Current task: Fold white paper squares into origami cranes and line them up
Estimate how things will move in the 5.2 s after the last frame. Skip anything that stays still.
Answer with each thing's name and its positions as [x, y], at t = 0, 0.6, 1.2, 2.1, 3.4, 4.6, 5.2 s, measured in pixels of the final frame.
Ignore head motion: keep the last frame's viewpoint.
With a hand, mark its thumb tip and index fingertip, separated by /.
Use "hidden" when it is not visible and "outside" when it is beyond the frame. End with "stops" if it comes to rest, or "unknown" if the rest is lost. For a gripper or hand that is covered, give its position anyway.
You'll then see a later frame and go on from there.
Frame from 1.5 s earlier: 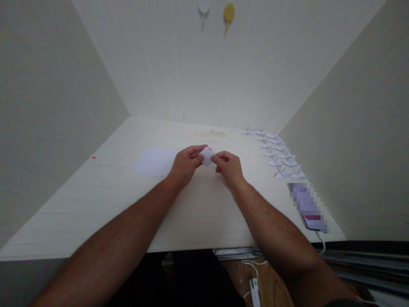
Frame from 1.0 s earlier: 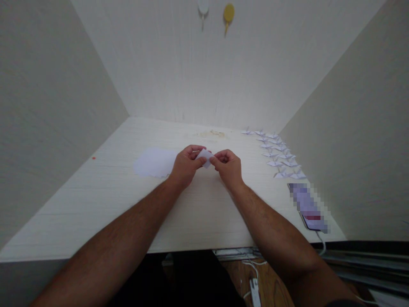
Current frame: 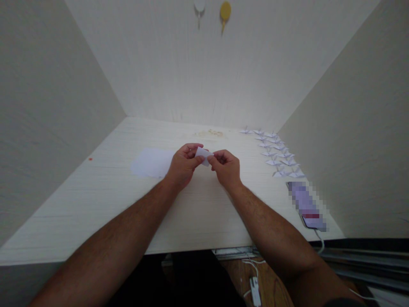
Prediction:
folded white origami paper: [204, 156] [205, 158] [204, 159] [201, 161] [207, 157] [205, 163] [206, 166]
left hand: [206, 158]/[201, 148] [208, 158]/[204, 150] [208, 159]/[205, 152] [207, 159]/[203, 162] [204, 157]/[201, 163] [206, 158]/[202, 163] [206, 162]/[201, 167]
right hand: [208, 156]/[211, 158] [208, 156]/[212, 160] [208, 156]/[212, 160] [204, 162]/[208, 168] [211, 157]/[215, 164] [207, 161]/[210, 165] [207, 160]/[213, 165]

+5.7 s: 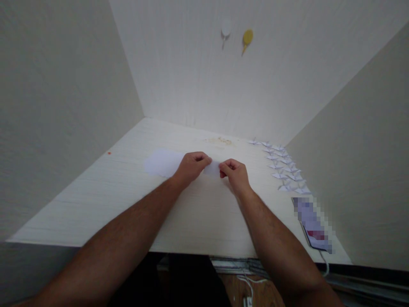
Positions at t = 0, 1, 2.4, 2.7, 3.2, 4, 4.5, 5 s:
right hand: [218, 165]/[220, 169] [218, 163]/[222, 165] [219, 163]/[222, 161] [218, 164]/[223, 163] [219, 164]/[221, 166] [218, 169]/[218, 168] stops

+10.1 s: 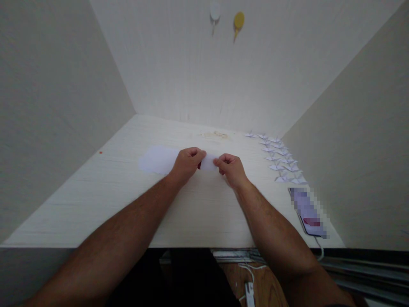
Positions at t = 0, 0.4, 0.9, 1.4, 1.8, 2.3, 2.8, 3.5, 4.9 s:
folded white origami paper: [209, 162] [209, 162] [213, 166] [212, 165] [210, 167] [213, 170] [212, 170] [212, 163] [206, 154]
left hand: [207, 153]/[203, 162] [211, 158]/[206, 161] [213, 164]/[211, 164] [214, 163]/[209, 164] [214, 164]/[208, 165] [213, 169]/[209, 171] [213, 170]/[208, 172] [212, 162]/[208, 167] [207, 153]/[206, 155]
right hand: [213, 159]/[219, 166] [212, 163]/[216, 163] [217, 159]/[217, 159] [217, 164]/[215, 156] [216, 172]/[216, 168] [215, 168]/[218, 168] [215, 168]/[218, 168] [211, 163]/[215, 160] [209, 161]/[213, 161]

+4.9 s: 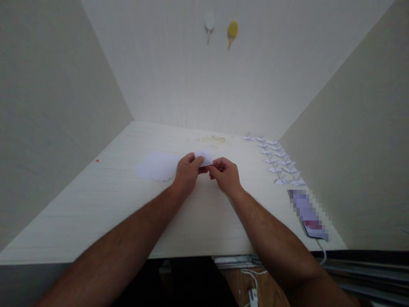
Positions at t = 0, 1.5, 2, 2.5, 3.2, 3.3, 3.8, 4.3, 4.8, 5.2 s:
folded white origami paper: [204, 159] [210, 158] [209, 158] [210, 159] [211, 161] [212, 161] [211, 163] [210, 165] [212, 170] [208, 169]
left hand: [205, 158]/[204, 160] [211, 161]/[210, 161] [210, 161]/[210, 162] [211, 162]/[210, 165] [213, 163]/[210, 167] [214, 163]/[211, 166] [213, 162]/[211, 164] [212, 161]/[211, 164] [213, 164]/[211, 167] [208, 162]/[207, 164]
right hand: [208, 166]/[212, 166] [216, 159]/[218, 160] [215, 159]/[217, 160] [214, 161]/[216, 163] [215, 161]/[217, 167] [215, 161]/[217, 167] [213, 163]/[214, 167] [213, 164]/[215, 169] [212, 165]/[216, 172] [209, 166]/[213, 173]

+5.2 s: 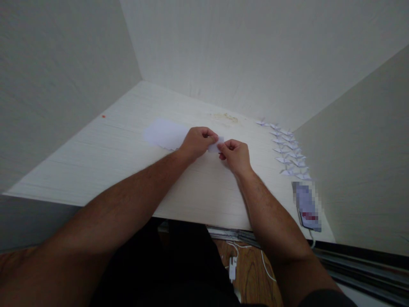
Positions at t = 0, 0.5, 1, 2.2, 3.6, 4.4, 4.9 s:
right hand: [218, 143]/[220, 151] [221, 143]/[222, 150] [220, 144]/[221, 149] [222, 141]/[222, 144] [227, 143]/[225, 143] [229, 146]/[225, 147] [228, 147]/[224, 148]

